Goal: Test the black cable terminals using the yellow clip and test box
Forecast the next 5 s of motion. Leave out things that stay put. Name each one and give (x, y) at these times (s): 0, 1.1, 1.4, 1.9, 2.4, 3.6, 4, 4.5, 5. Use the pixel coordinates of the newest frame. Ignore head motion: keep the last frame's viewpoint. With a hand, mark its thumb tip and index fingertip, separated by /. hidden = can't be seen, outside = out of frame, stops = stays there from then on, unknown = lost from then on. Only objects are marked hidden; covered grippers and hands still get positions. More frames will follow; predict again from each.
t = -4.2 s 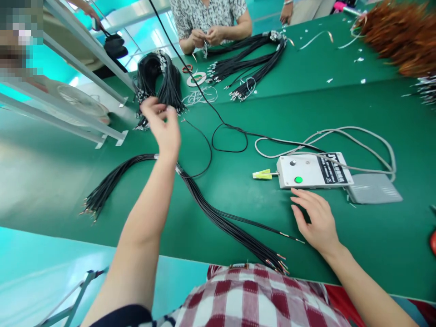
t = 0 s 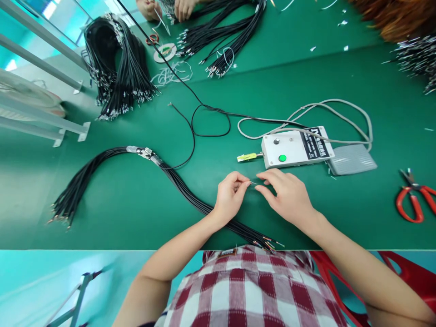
black cable with terminals: (238, 186) (216, 193) (218, 193) (218, 191) (215, 189) (189, 138) stops
black cable with terminals: hidden hidden hidden hidden hidden (234, 212) (251, 197) (244, 189) (242, 187)
left hand: (250, 181)/(248, 184) (233, 158)/(231, 161) (234, 158)/(233, 160) (235, 158)/(233, 160) (228, 157)/(225, 160) (237, 217)/(232, 210) (252, 203)/(253, 196) (264, 188)/(262, 191) (260, 184)/(256, 188)
right hand: (256, 185)/(256, 179) (253, 152)/(255, 157) (253, 152)/(254, 158) (291, 166)/(287, 163) (287, 174)/(284, 171) (279, 194)/(273, 187) (271, 197)/(268, 197) (280, 181)/(270, 182) (264, 177)/(261, 181)

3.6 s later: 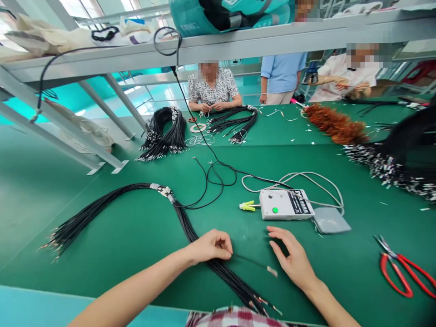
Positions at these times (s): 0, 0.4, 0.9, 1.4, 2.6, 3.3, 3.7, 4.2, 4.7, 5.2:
black cable with terminals: (233, 254) (248, 239) (244, 230) (243, 230) (243, 231) (238, 235) (235, 232) (216, 243) stops
left hand: (236, 259)/(231, 254) (250, 246)/(251, 239) (259, 229)/(258, 234) (257, 225)/(253, 231) (258, 224)/(256, 226) (246, 228)/(249, 233) (243, 225)/(245, 231) (236, 205)/(235, 209) stops
right hand: (273, 242)/(268, 235) (265, 240)/(263, 241) (271, 225)/(264, 226) (260, 220)/(257, 224) (254, 226)/(255, 232) (254, 229)/(253, 234) (248, 227)/(248, 230) (253, 203)/(252, 206) (253, 203)/(252, 206) (278, 215)/(275, 212)

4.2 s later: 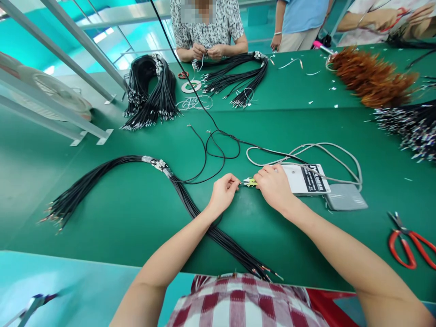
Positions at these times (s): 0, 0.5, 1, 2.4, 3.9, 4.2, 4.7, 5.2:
black cable with terminals: (219, 218) (221, 217) (221, 217) (237, 209) (207, 146) (219, 159) stops
black cable with terminals: hidden hidden hidden hidden hidden (227, 241) (234, 227) (261, 232)
left hand: (240, 182)/(239, 186) (241, 181)/(241, 185) (240, 182)/(241, 185) (252, 205)/(252, 210) (192, 155)/(184, 151) (228, 253)/(231, 248) (237, 232)/(234, 232) (284, 235)/(287, 242)
right hand: (259, 179)/(258, 183) (259, 180)/(259, 183) (289, 195)/(287, 191) (260, 206)/(258, 207) (270, 217)/(267, 216) (266, 218)/(263, 217) (267, 218)/(264, 217) (271, 218)/(267, 217)

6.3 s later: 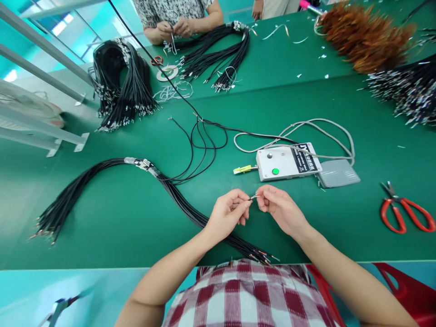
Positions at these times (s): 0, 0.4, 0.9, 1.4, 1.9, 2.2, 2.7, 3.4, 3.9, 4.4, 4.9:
left hand: (255, 200)/(250, 204) (250, 204)/(248, 209) (245, 201)/(247, 207) (246, 202)/(246, 208) (247, 203)/(246, 210) (247, 204)/(246, 210) (250, 207)/(249, 213) (253, 207)/(247, 209) (256, 206)/(246, 208) (257, 207)/(249, 212) (250, 201)/(248, 205)
right hand: (262, 191)/(257, 196) (263, 191)/(258, 195) (252, 203)/(253, 200) (255, 199)/(254, 201) (258, 195)/(256, 199) (257, 196)/(255, 201) (259, 200)/(260, 207) (256, 202)/(255, 203) (254, 204)/(256, 209) (258, 204)/(259, 210) (257, 201)/(258, 207)

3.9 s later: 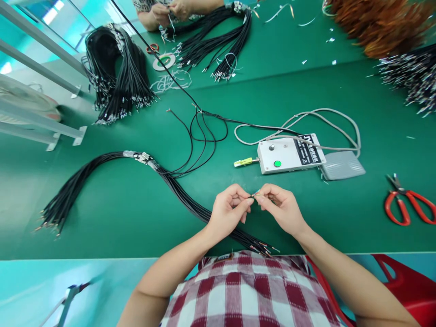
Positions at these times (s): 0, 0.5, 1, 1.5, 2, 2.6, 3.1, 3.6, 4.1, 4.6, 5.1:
black cable with terminals: (238, 201) (239, 201) (239, 198) (236, 193) (236, 193) (241, 194) (233, 191) (220, 202) (222, 197) stops
left hand: (257, 198)/(247, 201) (258, 200)/(250, 205) (251, 194)/(248, 198) (251, 191)/(243, 194) (257, 194)/(255, 187) (252, 189)/(251, 193) (246, 188)/(243, 191) (231, 169)/(225, 172) (234, 161)/(228, 165) stops
right hand: (255, 197)/(257, 201) (259, 196)/(260, 202) (257, 194)/(259, 200) (250, 193)/(248, 194) (249, 191)/(251, 196) (260, 189)/(259, 193) (248, 188)/(247, 190) (248, 166)/(245, 160) (251, 158)/(250, 163) stops

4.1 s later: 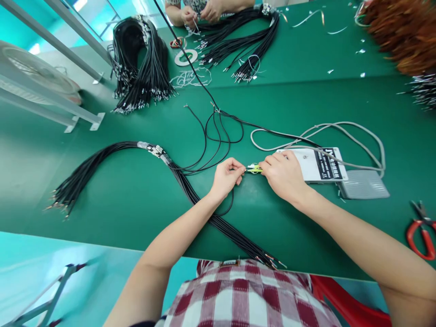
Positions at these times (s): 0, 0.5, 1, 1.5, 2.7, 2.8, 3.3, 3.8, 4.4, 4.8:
black cable with terminals: (232, 201) (233, 200) (234, 200) (233, 199) (230, 147) stops
black cable with terminals: hidden hidden hidden hidden hidden hidden (216, 227) (252, 205) (253, 213) (254, 213)
right hand: (267, 165)/(265, 170) (266, 166)/(265, 170) (266, 167)/(263, 168) (304, 190)/(302, 186) (278, 205)/(274, 203) (277, 205)/(273, 202) (274, 207)/(270, 205) (275, 211)/(272, 205) (282, 215)/(274, 204) (284, 204)/(277, 205)

